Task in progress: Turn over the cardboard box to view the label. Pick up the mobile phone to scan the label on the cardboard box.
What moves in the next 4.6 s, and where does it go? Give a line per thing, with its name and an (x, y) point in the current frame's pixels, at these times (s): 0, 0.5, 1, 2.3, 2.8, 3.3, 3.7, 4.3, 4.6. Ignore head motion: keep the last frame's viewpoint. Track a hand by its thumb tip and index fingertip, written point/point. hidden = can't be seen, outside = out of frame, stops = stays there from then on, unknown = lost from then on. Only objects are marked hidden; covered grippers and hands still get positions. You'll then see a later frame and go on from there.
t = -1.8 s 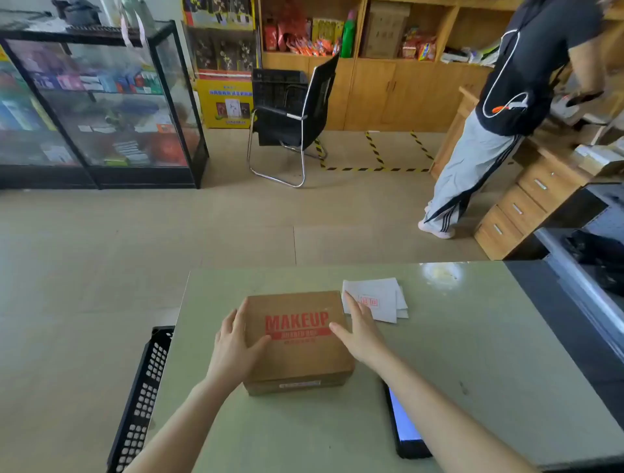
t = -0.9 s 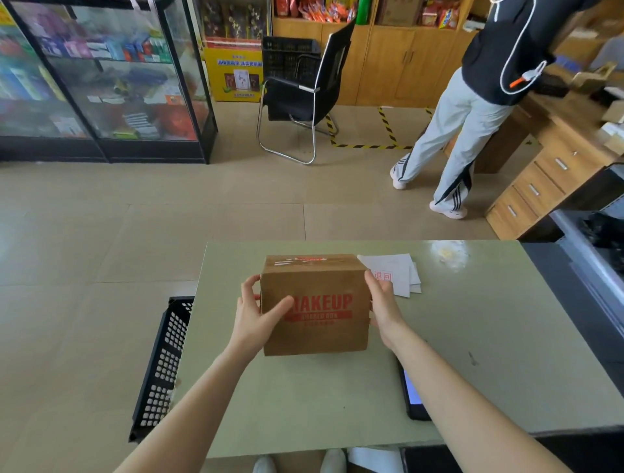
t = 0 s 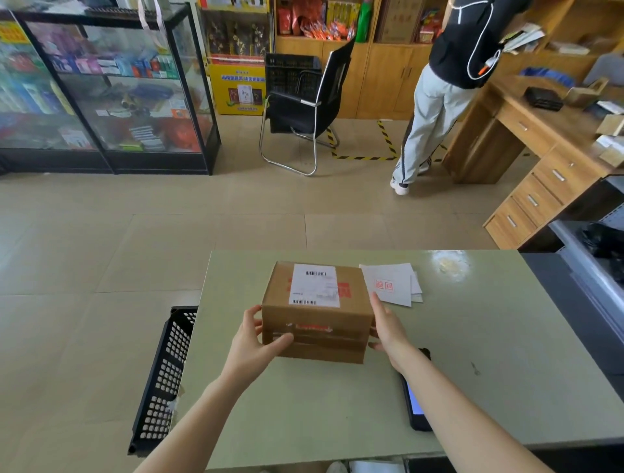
brown cardboard box: (317, 310) (313, 325) (306, 323) (300, 331) (311, 344) (305, 344) (307, 338) (317, 333) (324, 341)
black mobile phone: (418, 392) (418, 392) (418, 392) (418, 392) (415, 384) (419, 387) (410, 379) (407, 379) (392, 424)
left hand: (291, 337)/(266, 306) (279, 342)/(259, 332) (297, 334)/(257, 305) (252, 340)/(260, 325) (298, 352)/(274, 304) (298, 347)/(274, 299) (295, 341)/(270, 295) (297, 349)/(271, 299) (298, 364)/(278, 314)
right hand: (370, 292)/(366, 312) (348, 324)/(374, 317) (344, 313)/(355, 294) (339, 324)/(349, 299) (394, 356)/(419, 344) (402, 396)/(433, 385) (396, 390)/(424, 377) (390, 398)/(412, 371) (383, 463)/(403, 407)

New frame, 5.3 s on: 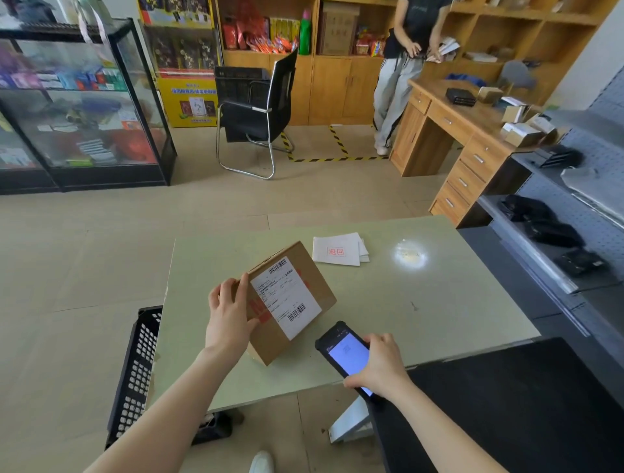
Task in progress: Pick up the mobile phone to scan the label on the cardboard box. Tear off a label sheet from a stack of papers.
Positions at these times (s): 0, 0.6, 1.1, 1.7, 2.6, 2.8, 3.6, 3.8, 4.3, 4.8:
brown cardboard box: (286, 301) (268, 297) (275, 299) (281, 303) stops
black mobile phone: (353, 361) (367, 332) (369, 338) (365, 314) stops
white label sheet with red stamp: (336, 251) (336, 251) (336, 251) (336, 251) (336, 250) (338, 248) (347, 235) (349, 232) (375, 235) (376, 238)
left hand: (254, 317)/(241, 273) (238, 295)/(226, 260) (240, 286)/(239, 252) (292, 230)/(288, 224) (318, 243)/(315, 232) (319, 242)/(316, 234) (321, 240)/(336, 227) (321, 237)/(344, 226) (320, 242)/(339, 238) (335, 245)/(345, 233)
right hand: (344, 381)/(363, 343) (355, 337)/(378, 326) (355, 341)/(378, 330) (349, 256)/(358, 254) (345, 249)/(359, 244) (348, 248)/(357, 242) (364, 230)/(362, 226) (368, 229)/(362, 225) (383, 227)/(382, 222) (390, 227)/(393, 220)

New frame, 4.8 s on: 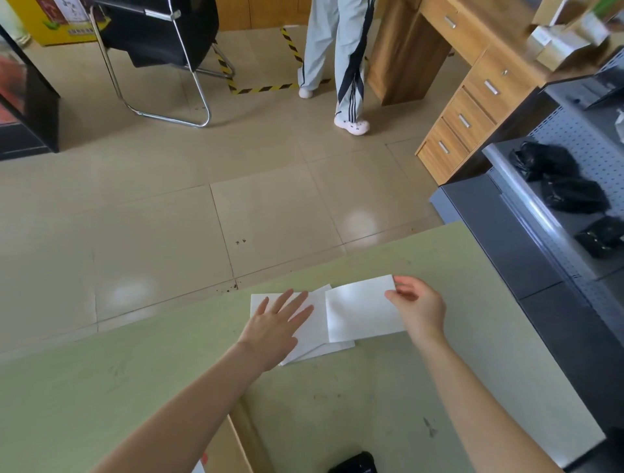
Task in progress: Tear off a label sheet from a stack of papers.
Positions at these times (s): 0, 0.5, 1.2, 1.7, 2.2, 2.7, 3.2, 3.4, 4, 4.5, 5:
white label sheet with red stamp: (365, 309) (360, 320) (399, 326) (287, 347) outside outside outside outside outside outside outside
stack of white label papers: (302, 327) (296, 324) (306, 327) (297, 368) stops
left hand: (295, 333)/(310, 301) (305, 333)/(318, 301) (348, 344)/(340, 306) (287, 345)/(296, 326) outside outside outside outside outside outside outside
right hand: (389, 293)/(393, 279) (386, 309)/(391, 309) (435, 318)/(431, 319) (296, 337)/(293, 331) outside outside outside outside outside outside outside

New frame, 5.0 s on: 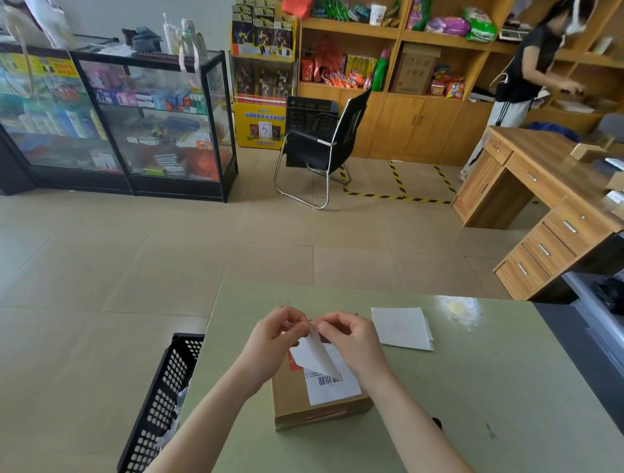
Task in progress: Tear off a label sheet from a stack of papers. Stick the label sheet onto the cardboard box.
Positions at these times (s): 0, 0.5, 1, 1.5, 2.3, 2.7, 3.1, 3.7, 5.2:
brown cardboard box: (320, 383) (320, 383) (320, 383) (320, 383) (325, 370) (325, 369) (340, 358) (335, 346) (336, 347)
white label sheet with red stamp: (320, 353) (327, 325) (357, 307) (364, 317) (394, 313) (377, 333) (424, 310) (403, 309) (329, 327)
translucent label backing paper: hidden (292, 331) (251, 331) (218, 398) (256, 416) stops
left hand: (304, 325)/(307, 330) (264, 330)/(266, 339) (205, 352)/(211, 353) (224, 391)/(227, 398) (287, 373)/(270, 354) (294, 371)/(272, 352) (324, 379)/(307, 332) (308, 333)/(288, 314) (321, 319)/(322, 302)
right hand: (314, 322)/(310, 325) (366, 314)/(359, 317) (400, 294)/(395, 296) (395, 301)/(390, 303) (416, 316)/(397, 324) (405, 334)/(383, 337) (445, 312)/(405, 313) (425, 303)/(406, 295) (365, 318)/(365, 317)

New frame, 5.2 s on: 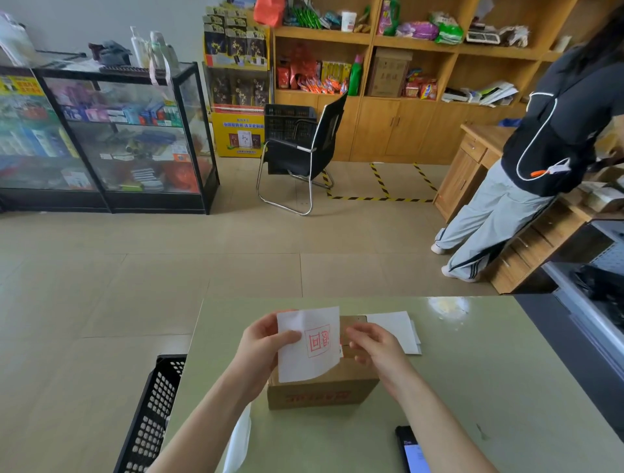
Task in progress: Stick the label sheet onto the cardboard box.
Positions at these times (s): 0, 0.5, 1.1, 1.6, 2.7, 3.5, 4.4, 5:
white label sheet with red stamp: (310, 343) (318, 337) (321, 343) stops
translucent label backing paper: (238, 439) (238, 439) (238, 439) (238, 439) (238, 439) (203, 440) (95, 446) (109, 420)
left hand: (299, 337)/(301, 319) (296, 334)/(295, 316) (296, 342)/(298, 318) (306, 354)/(306, 319) (245, 422)/(228, 393) (186, 458)/(195, 448) (100, 440)/(96, 442) (101, 443)/(95, 414)
right hand: (347, 331)/(346, 329) (351, 332)/(356, 323) (352, 336)/(354, 328) (336, 347)/(333, 327) (299, 382)/(293, 367) outside/(184, 422) (101, 453)/(88, 437) (121, 422)/(128, 385)

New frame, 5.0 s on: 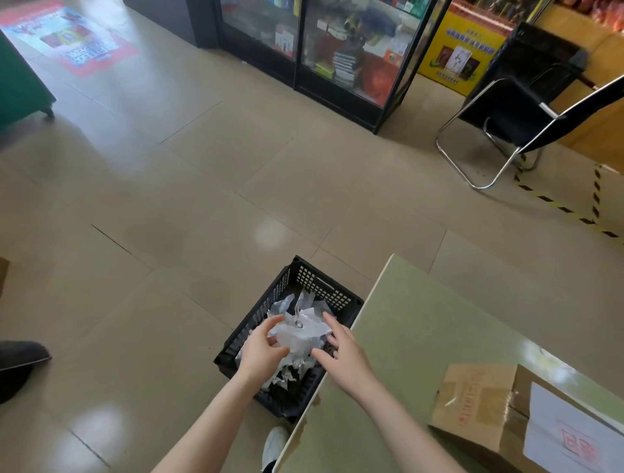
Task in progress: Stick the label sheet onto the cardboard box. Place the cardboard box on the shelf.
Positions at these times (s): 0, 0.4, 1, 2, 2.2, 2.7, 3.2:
brown cardboard box: (531, 424) (531, 424) (528, 435) outside outside hidden hidden
white label sheet with red stamp: (577, 441) (577, 441) (563, 438) outside outside hidden hidden
translucent label backing paper: (299, 336) (314, 343) hidden hidden hidden hidden hidden
left hand: (287, 350)/(286, 317) (308, 347)/(306, 331) (515, 418)/(489, 377) outside outside unknown
right hand: (312, 349)/(321, 313) (338, 350)/(335, 337) (613, 470)/outside outside unknown

